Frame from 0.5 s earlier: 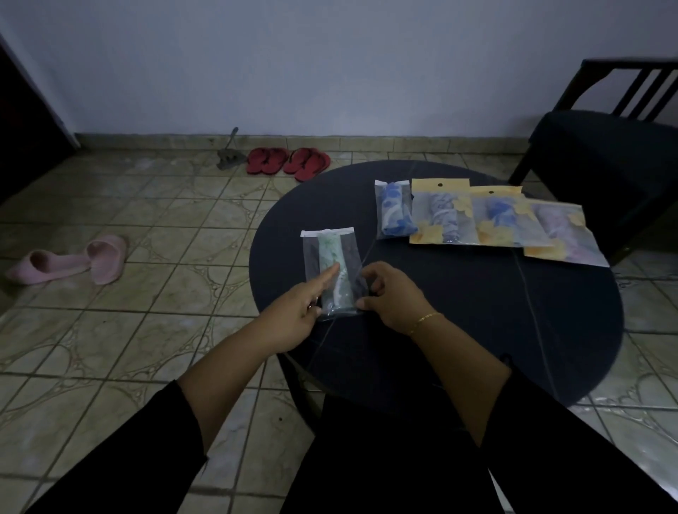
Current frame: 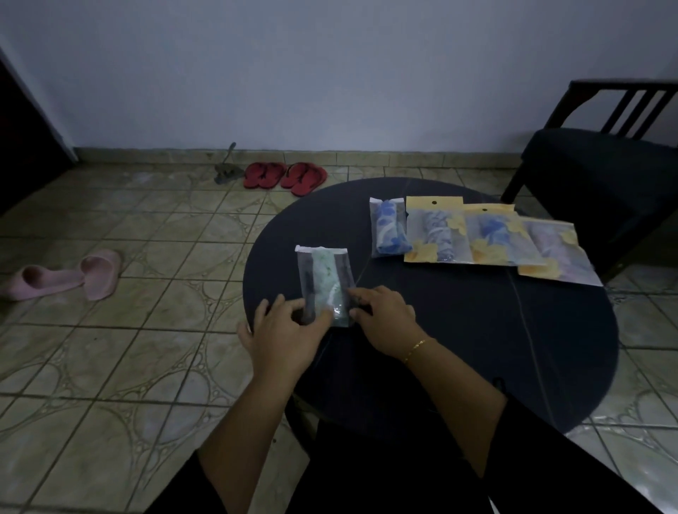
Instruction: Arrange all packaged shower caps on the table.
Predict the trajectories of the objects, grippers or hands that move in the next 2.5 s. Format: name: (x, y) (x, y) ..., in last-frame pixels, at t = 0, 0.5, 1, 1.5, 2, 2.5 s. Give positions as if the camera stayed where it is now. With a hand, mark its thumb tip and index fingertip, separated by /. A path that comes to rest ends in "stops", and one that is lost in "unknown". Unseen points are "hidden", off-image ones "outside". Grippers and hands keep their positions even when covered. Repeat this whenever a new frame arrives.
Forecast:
clear packet with pale green shower cap: (324, 285) (346, 210) (350, 222) (349, 223) (341, 225) (320, 231)
clear packet with blue and white shower cap: (389, 227) (389, 227) (389, 227) (388, 224) (381, 227) (363, 232)
yellow floral packet with blue shower cap: (498, 235) (498, 235) (498, 235) (495, 232) (496, 231) (470, 234)
left hand: (328, 305)/(312, 300) (351, 240)/(353, 216) (369, 251)/(366, 218) (425, 238)/(399, 214) (417, 249)/(389, 222) (395, 255)/(371, 226)
right hand: (350, 304)/(345, 284) (397, 251)/(397, 228) (407, 261)/(411, 237) (458, 233)/(489, 219) (455, 241)/(484, 227) (429, 246)/(457, 230)

